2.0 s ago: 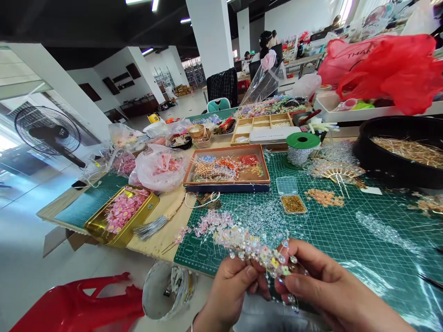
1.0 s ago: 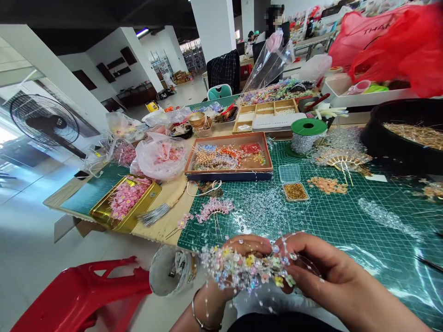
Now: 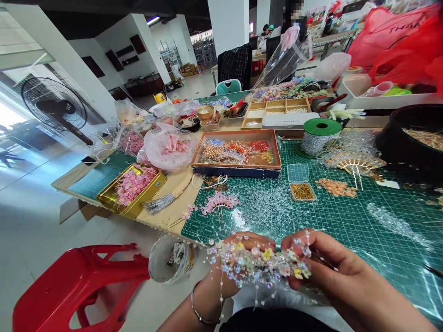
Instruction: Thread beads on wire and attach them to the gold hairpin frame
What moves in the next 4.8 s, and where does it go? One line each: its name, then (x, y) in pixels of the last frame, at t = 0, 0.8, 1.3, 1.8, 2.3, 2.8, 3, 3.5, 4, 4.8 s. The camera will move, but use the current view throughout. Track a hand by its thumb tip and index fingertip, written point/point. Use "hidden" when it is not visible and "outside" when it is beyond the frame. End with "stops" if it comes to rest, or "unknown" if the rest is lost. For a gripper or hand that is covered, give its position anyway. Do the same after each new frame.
pastel beaded flower hairpin: (259, 263) (267, 251) (267, 231) (269, 222) (265, 222) (265, 219) (271, 222) (269, 226) (268, 224) (271, 228)
right hand: (290, 252)/(290, 257) (295, 244)/(293, 253) (292, 230)/(287, 230) (328, 243)/(305, 234) (310, 248)/(300, 230) (311, 240)/(313, 245) (310, 248)/(314, 251) (309, 253)/(306, 248) stops

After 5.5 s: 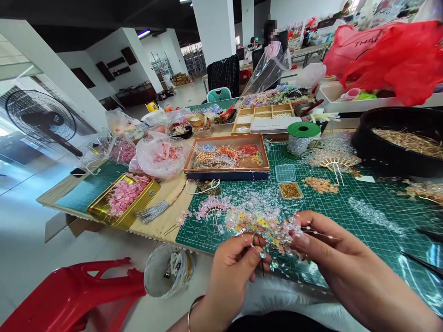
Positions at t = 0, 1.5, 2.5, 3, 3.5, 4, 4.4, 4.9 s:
pastel beaded flower hairpin: (262, 230) (264, 237) (259, 230) (259, 231) (257, 233) (260, 238) (263, 243) (262, 242)
left hand: (264, 246)/(268, 260) (262, 252)/(265, 261) (259, 246)/(261, 252) (258, 245)/(260, 254) (255, 250)/(261, 262) (258, 254)/(269, 263) (259, 260)/(273, 263) (262, 261)/(271, 272)
right hand: (292, 235)/(287, 229) (305, 247)/(290, 239) (299, 241)/(285, 248) (304, 247)/(286, 251) (290, 254)/(284, 252) (288, 253)/(285, 248) (293, 261)/(289, 238) (293, 256)/(286, 245)

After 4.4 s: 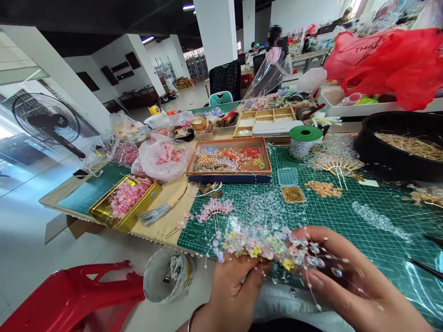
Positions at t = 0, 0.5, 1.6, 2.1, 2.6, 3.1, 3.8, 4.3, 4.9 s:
pastel beaded flower hairpin: (267, 247) (266, 247) (275, 249) (270, 249) (270, 246) (273, 248) (276, 248) (260, 239) (261, 239)
left hand: (263, 265)/(277, 269) (266, 267)/(275, 278) (273, 269)/(276, 279) (272, 268)/(280, 285) (276, 271)/(282, 294) (275, 269)/(276, 286) (273, 265)/(273, 275) (258, 255)/(259, 257) (261, 257)/(263, 265)
right hand: (299, 266)/(293, 243) (299, 261)/(290, 250) (312, 243)/(298, 245) (300, 265)/(300, 254) (298, 257)/(294, 257) (297, 253)/(296, 256) (315, 241)/(293, 237) (303, 254)/(294, 255) (293, 267)/(291, 261)

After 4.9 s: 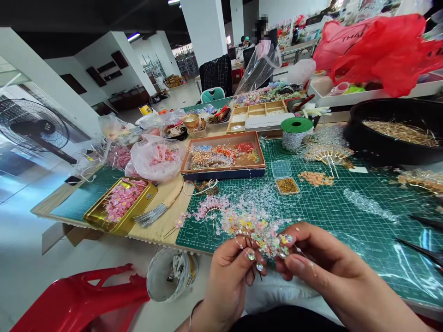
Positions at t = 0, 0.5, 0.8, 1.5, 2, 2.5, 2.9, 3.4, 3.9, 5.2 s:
pastel beaded flower hairpin: (255, 231) (256, 230) (258, 230) (260, 231) (264, 237) (265, 244) (274, 231) (274, 236) (274, 232) (201, 218)
left hand: (255, 249)/(258, 256) (252, 252)/(260, 252) (253, 254)/(262, 256) (257, 255)/(264, 255) (261, 259)/(271, 269) (264, 262)/(280, 259) (270, 266)/(279, 272) (278, 275)/(278, 305) (270, 270)/(280, 286) (207, 248)/(216, 250)
right hand: (285, 256)/(283, 250) (287, 242)/(285, 242) (287, 244)/(283, 240) (286, 243)/(281, 255) (284, 246)/(281, 226) (290, 258)/(288, 232) (295, 235)/(293, 223) (294, 230)/(291, 222) (312, 226)/(293, 217) (323, 259)/(314, 250)

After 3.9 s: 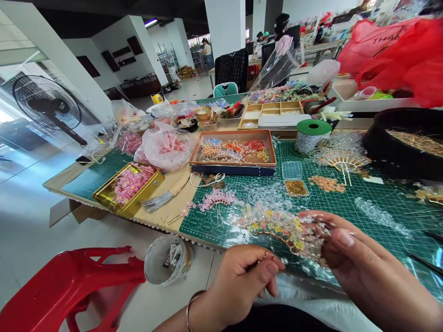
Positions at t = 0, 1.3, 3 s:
pastel beaded flower hairpin: (282, 229) (211, 207) (266, 227)
left hand: (279, 263)/(286, 281) (216, 236)/(223, 239) (264, 248)/(260, 261)
right hand: (325, 227)/(304, 217) (329, 262)/(320, 253) (287, 185)/(281, 183)

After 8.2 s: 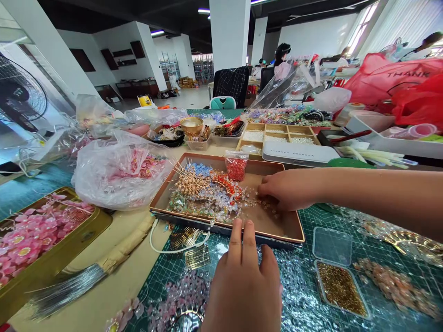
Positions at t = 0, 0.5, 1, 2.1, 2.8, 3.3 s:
pinch of small flower beads: (263, 200) hidden hidden (288, 183) outside outside
left hand: (264, 278)/(266, 248) (265, 267)/(265, 248) (269, 270)/(266, 248) (272, 279)/(265, 256) (277, 278)/(268, 260) (275, 276)/(266, 258)
right hand: (268, 205)/(266, 199) (267, 212)/(261, 203) (263, 214)/(258, 207) (285, 194)/(287, 190) outside outside

